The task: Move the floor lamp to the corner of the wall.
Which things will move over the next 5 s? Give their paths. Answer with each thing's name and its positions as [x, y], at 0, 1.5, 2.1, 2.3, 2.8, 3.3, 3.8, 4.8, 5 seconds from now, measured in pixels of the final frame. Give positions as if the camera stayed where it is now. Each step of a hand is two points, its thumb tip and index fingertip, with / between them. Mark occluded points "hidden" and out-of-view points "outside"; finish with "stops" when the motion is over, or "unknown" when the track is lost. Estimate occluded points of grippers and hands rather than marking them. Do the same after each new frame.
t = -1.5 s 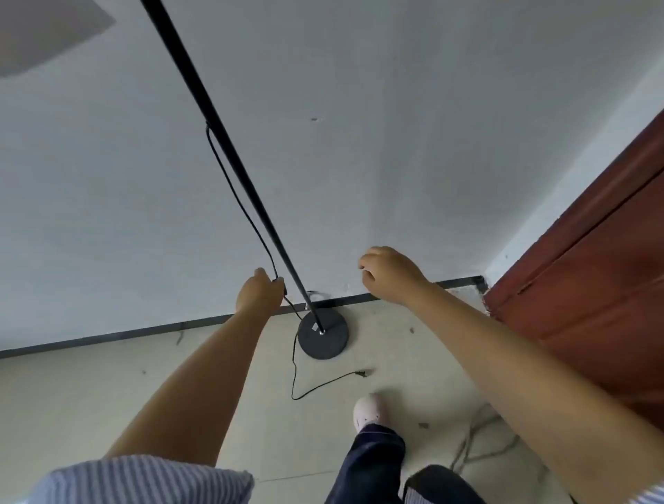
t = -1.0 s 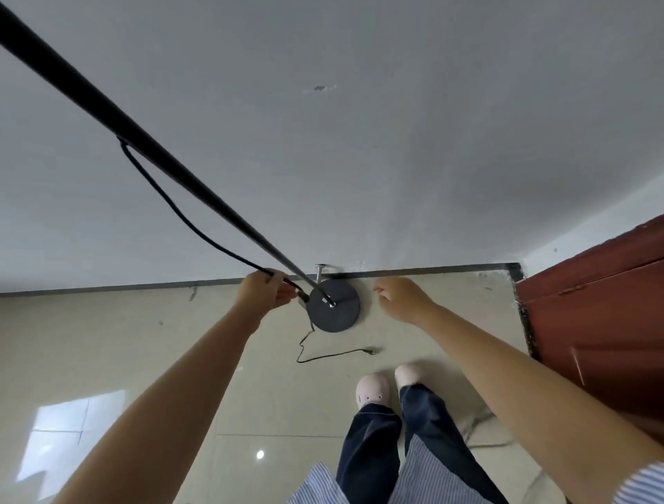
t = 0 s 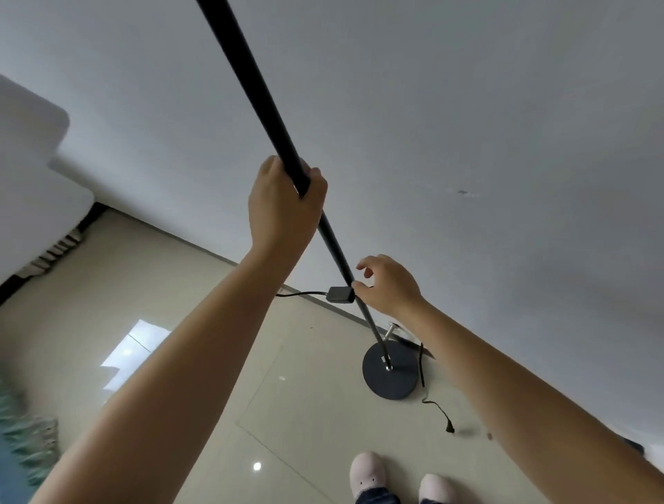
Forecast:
black floor lamp with white shade: [322, 223] outside outside outside outside outside outside outside outside
black power cord with inline switch: [342, 295] outside outside outside outside outside outside outside outside
left hand: [310, 163]/[307, 172] outside outside outside outside outside outside outside outside
right hand: [354, 279]/[355, 267] outside outside outside outside outside outside outside outside

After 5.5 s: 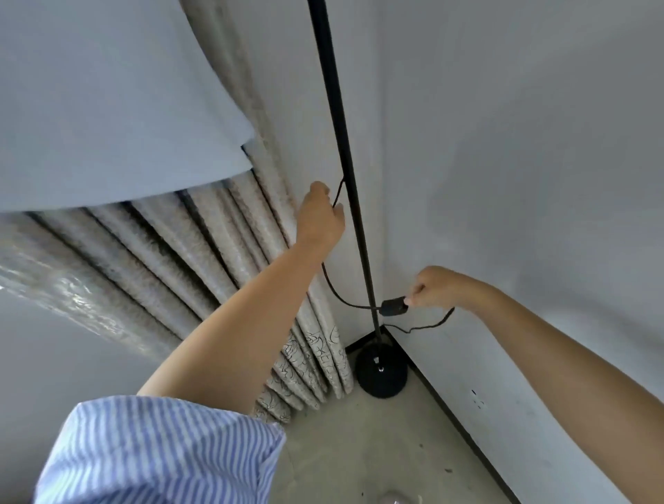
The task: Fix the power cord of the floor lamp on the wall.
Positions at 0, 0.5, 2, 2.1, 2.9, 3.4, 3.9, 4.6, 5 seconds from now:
black power cord with inline switch: [393, 307] [416, 357] [481, 495] [490, 492] [448, 375] [443, 346] [442, 338] [447, 337] [452, 340]
left hand: [337, 204]/[328, 193] [357, 346]/[367, 305] [427, 441]/[434, 436] [449, 457]/[451, 442] [432, 356]/[426, 360] [422, 328]/[419, 334] [432, 328]/[428, 325] [436, 323]/[435, 327] [437, 322]/[436, 327]
right hand: [405, 301]/[422, 306] [460, 367]/[456, 354] outside outside [478, 383]/[472, 385] [455, 353]/[451, 350] [450, 344]/[453, 344] [461, 343]/[459, 337] [471, 356]/[469, 351]

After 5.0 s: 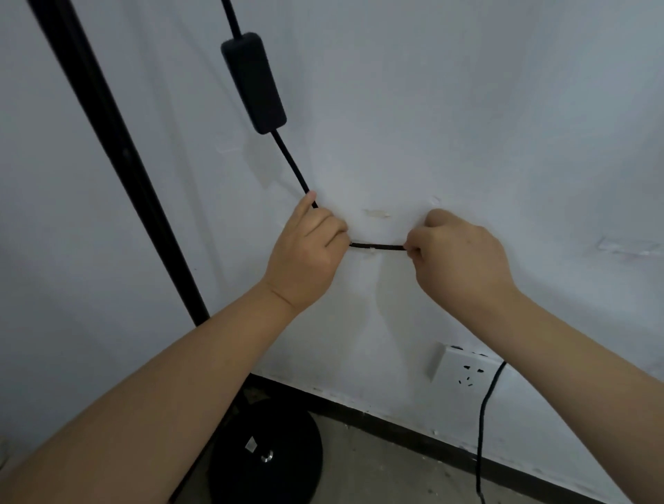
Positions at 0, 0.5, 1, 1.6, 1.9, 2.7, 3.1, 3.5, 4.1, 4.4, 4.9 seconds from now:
black power cord with inline switch: [373, 246] [427, 303] [561, 322] [609, 264] [633, 250] [662, 238] outside [630, 301] [653, 316] [640, 311] [637, 306]
left hand: [325, 231]/[327, 239] [389, 279]/[400, 276] [517, 308]/[517, 306] [562, 258]/[557, 230] [596, 244]/[604, 218] [575, 252]/[597, 235] [607, 258]/[627, 253] [632, 368]/[638, 369] outside outside [663, 362]/outside
right hand: [430, 244]/[417, 245] [450, 329]/[432, 325] [618, 351]/[604, 364] outside/[660, 259] outside outside outside outside outside outside/[656, 415] [646, 400]/[628, 416]

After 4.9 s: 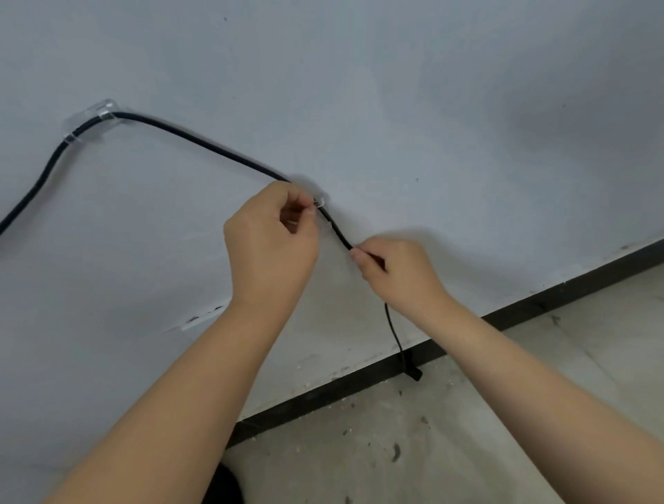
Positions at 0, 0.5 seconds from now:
black power cord with inline switch: [259, 168] [319, 193]
left hand: [306, 206]/[319, 201] [248, 297]/[262, 288]
right hand: [352, 243]/[359, 265] [340, 285]/[350, 292]

